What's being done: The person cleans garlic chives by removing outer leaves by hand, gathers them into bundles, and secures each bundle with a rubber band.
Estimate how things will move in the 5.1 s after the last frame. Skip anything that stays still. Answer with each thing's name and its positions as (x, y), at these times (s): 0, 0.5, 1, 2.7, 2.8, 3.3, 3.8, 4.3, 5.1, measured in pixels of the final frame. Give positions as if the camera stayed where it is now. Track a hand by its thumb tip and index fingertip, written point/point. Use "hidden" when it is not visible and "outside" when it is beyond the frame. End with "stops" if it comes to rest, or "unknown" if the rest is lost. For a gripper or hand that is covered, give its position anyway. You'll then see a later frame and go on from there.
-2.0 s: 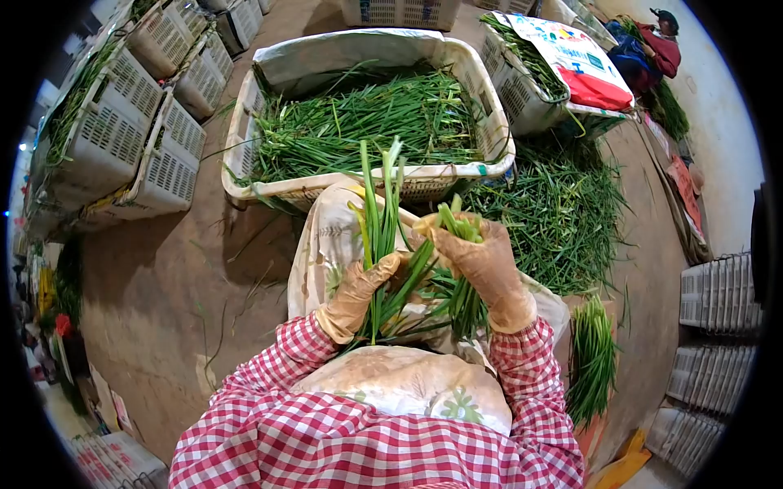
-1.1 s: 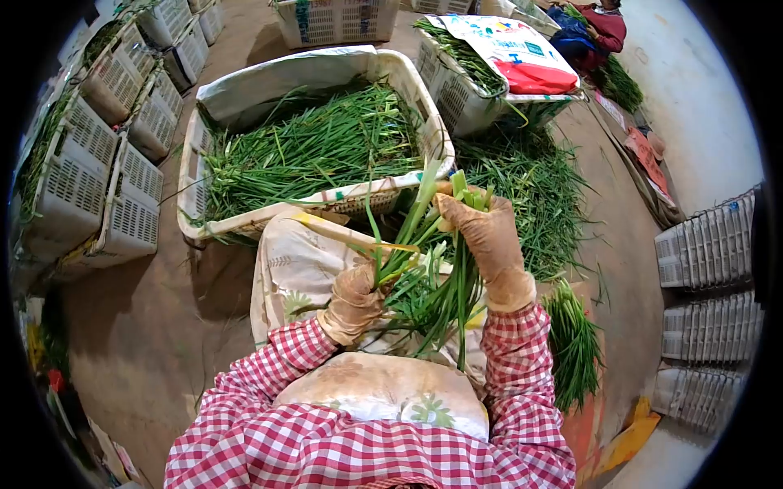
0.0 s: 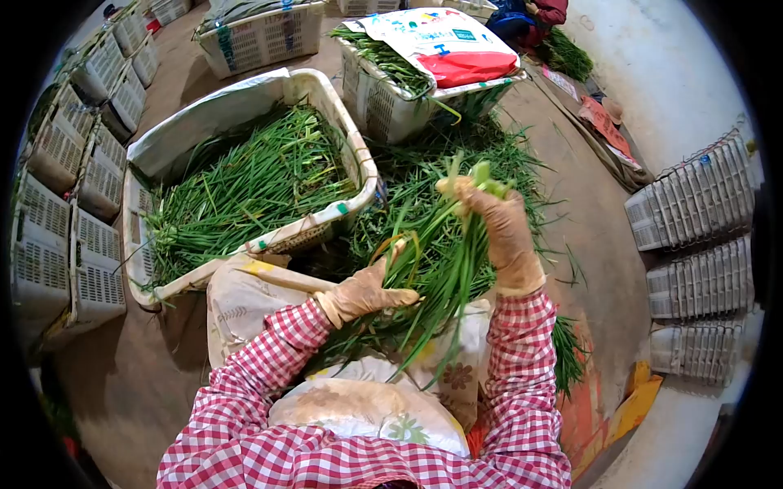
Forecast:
small bunch of cleaned garlic chives: (467, 244) (550, 189) (473, 204) (442, 176) (484, 234) (622, 343) (613, 370) (511, 462) (521, 452)
few loose garlic chive stalks: (418, 242) (477, 161) hidden hidden hidden hidden hidden hidden hidden
left hand: (408, 288)/(400, 245) (349, 269)/(339, 268) (452, 104)/(470, 91) (454, 114)/(465, 109) (517, 120)/(518, 161) (469, 163)/(494, 179) (494, 231)/(489, 241) (534, 352)/(573, 320) (556, 317)/(541, 307)
right hand: (464, 185)/(453, 184) (562, 128)/(549, 126) (504, 125)/(479, 105) (406, 224)/(557, 136) (403, 281)/(585, 187) (623, 356)/(632, 334) (607, 375)/(622, 362) (513, 452)/(515, 450) (521, 443)/(523, 440)

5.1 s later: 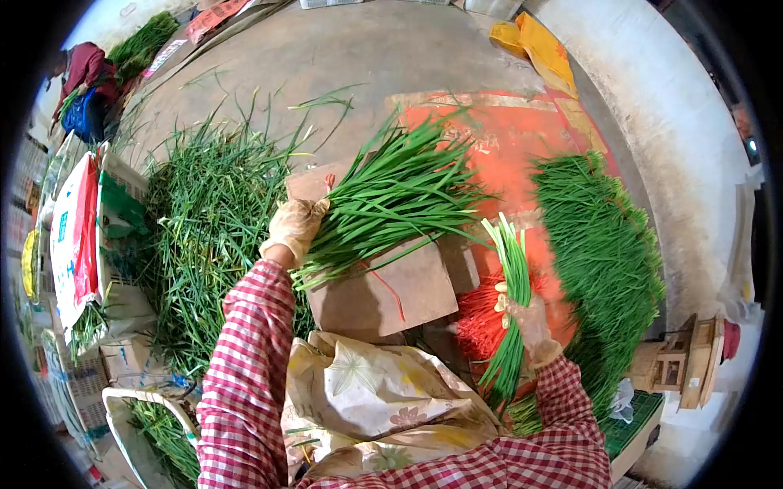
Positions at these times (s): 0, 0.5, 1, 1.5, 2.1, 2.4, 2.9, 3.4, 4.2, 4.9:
small bunch of cleaned garlic chives: (517, 300) (511, 278) (508, 285) (507, 286) (534, 278) (528, 245) (519, 242) (485, 231) (501, 226) (502, 205)
large bundle of cleaned garlic chives: (379, 202) (383, 197) (371, 199) (382, 203) (385, 202) (385, 201) (385, 199) (386, 200) (386, 204) (361, 191)
left hand: (328, 202)/(313, 218) (349, 247)/(320, 195) (325, 215)/(314, 200) (345, 254)/(328, 220) (350, 244)/(312, 203) (357, 270)/(318, 204) (358, 276)/(321, 204) (359, 280)/(323, 204) (366, 270)/(327, 204) (429, 235)/(438, 231)
right hand: (503, 298)/(502, 288) (495, 279)/(495, 267) (494, 282)/(492, 273) (492, 286)/(490, 277) (523, 269)/(521, 263) (519, 224)/(517, 220) (510, 215)/(510, 213) (472, 206)/(471, 206) (487, 204)/(491, 197) (471, 198)/(476, 180)

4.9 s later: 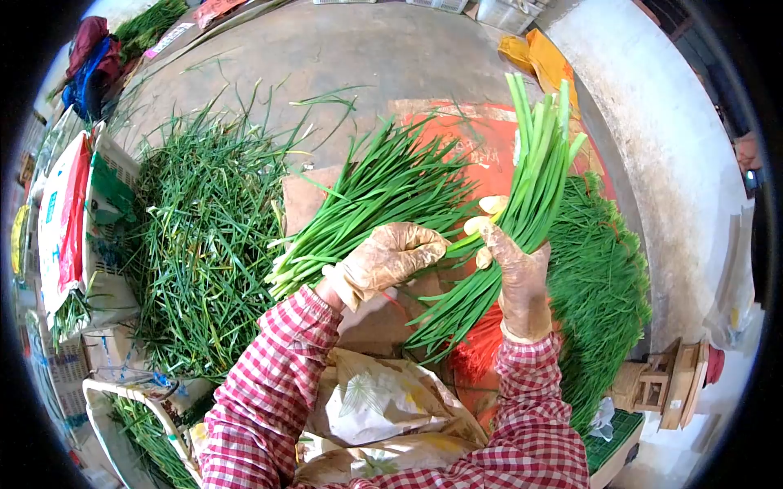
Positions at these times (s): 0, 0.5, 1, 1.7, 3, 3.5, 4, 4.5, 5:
small bunch of cleaned garlic chives: (516, 232) (513, 231) (523, 263) (449, 308) (269, 308) (273, 320) (196, 319) (322, 323) (320, 327)
left hand: (436, 255)/(444, 251) (427, 248)/(430, 246) (365, 209)/(368, 218) (367, 367)/(367, 310) (286, 287)/(286, 280) (292, 284)/(299, 288) (207, 299)/(197, 284) (372, 309)/(365, 265) (361, 321)/(362, 269)
right hand: (487, 223)/(491, 203) (493, 216)/(495, 199) (503, 248)/(508, 228) (438, 329)/(445, 307) (352, 279)/(365, 267) (317, 333)/(320, 323) (400, 277)/(405, 239) (401, 312)/(402, 280) (474, 257)/(477, 245)

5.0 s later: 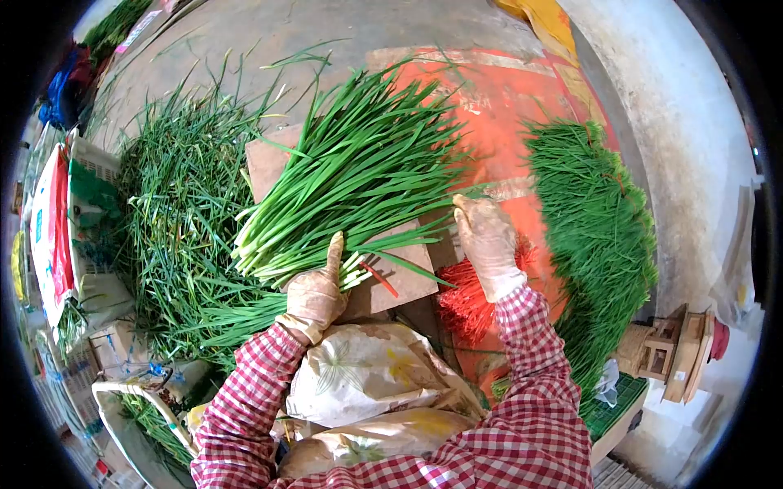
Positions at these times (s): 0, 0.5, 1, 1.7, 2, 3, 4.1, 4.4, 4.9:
small bunch of cleaned garlic chives: (294, 300) (289, 305) (227, 339) (196, 342) (157, 368) (325, 222) hidden hidden hidden
large bundle of cleaned garlic chives: (346, 181) (346, 181) (346, 181) (346, 181) (346, 181) (341, 181) (350, 203) (358, 204) (342, 208)
left hand: (339, 290)/(333, 233) (335, 293)/(332, 244) (236, 302)/(237, 297) (185, 301)/(203, 299) (112, 320)/(112, 314) (110, 311)/(118, 294) (321, 213)/(304, 192) (311, 193)/(293, 181) (245, 232)/(258, 230)
right hand: (460, 212)/(462, 198) (462, 204)/(470, 205) (493, 165)/(468, 122) (296, 285)/(232, 220) (296, 277)/(246, 217) (340, 219)/(277, 198) (283, 210)/(265, 195) (363, 162)/(381, 151) (308, 215)/(296, 170)

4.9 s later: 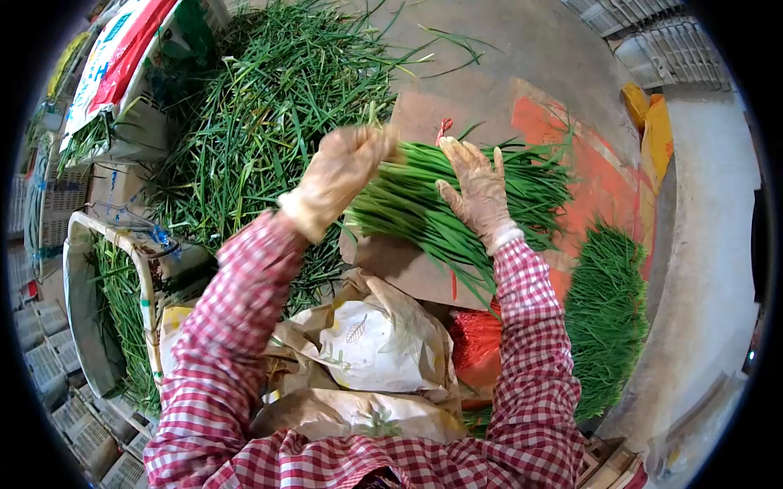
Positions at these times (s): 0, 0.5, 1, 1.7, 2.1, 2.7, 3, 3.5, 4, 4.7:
large bundle of cleaned garlic chives: (450, 196) (459, 188) (451, 181) (452, 200) (427, 223) (362, 179) hidden hidden hidden hidden
white plastic crate of chives: (120, 312) (120, 312) (120, 312) (120, 312) (120, 312) (133, 347) (133, 348) (135, 352) (143, 356) (140, 368)
left hand: (403, 168)/(403, 172) (458, 214)/(460, 222) (447, 282)/(449, 275) (439, 195)/(431, 149) (327, 256)/(313, 219) (155, 378)/(154, 375) (151, 377)/(159, 381) (148, 387)/(151, 383) (166, 433)/(174, 439) (165, 432)/(171, 436)
right hand: (434, 185)/(446, 142) (447, 229)/(447, 148) (452, 209)/(443, 143) (430, 241)/(449, 167) (424, 223)/(450, 161) (262, 297)/(260, 294) (287, 281)/(282, 282) (237, 85)/(241, 81) (100, 351)/(96, 334) (135, 390)/(133, 380)

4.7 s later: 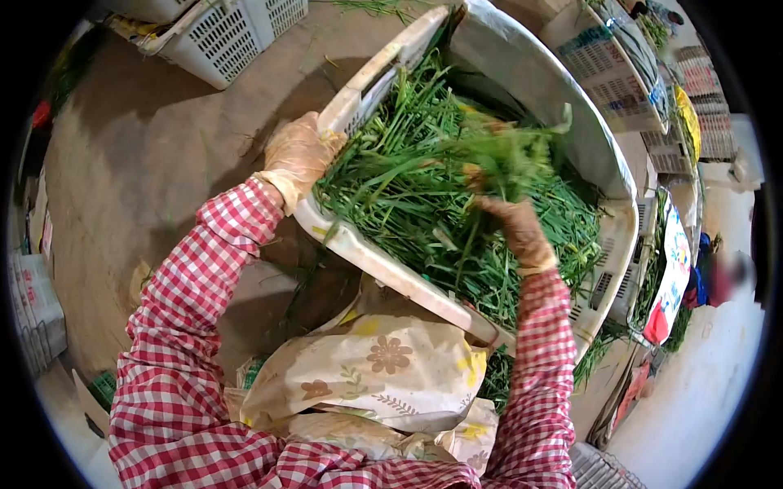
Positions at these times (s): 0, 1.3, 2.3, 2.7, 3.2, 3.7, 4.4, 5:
white plastic crate of chives: (471, 183) (477, 178) (479, 181) (477, 182) (479, 182) (480, 188) (488, 180) (488, 180)
thick bunch of uncleaned garlic chives: (489, 165) (436, 212) (432, 231) (421, 229) (436, 212) (474, 203) (448, 195) (609, 360)
left hand: (342, 137)/(319, 130) (342, 139)/(320, 131) (341, 138)/(319, 133) (341, 138)/(317, 131) (342, 137)/(316, 131) (340, 135)/(316, 127) (377, 156)/(403, 148) (622, 369)/(659, 346)
right hand: (479, 198)/(479, 178) (418, 238)/(414, 179) (430, 242)/(430, 208) (420, 258)/(426, 213) (455, 253)/(453, 227) (485, 230)/(488, 201) (450, 243)/(464, 204) (566, 373)/(601, 352)

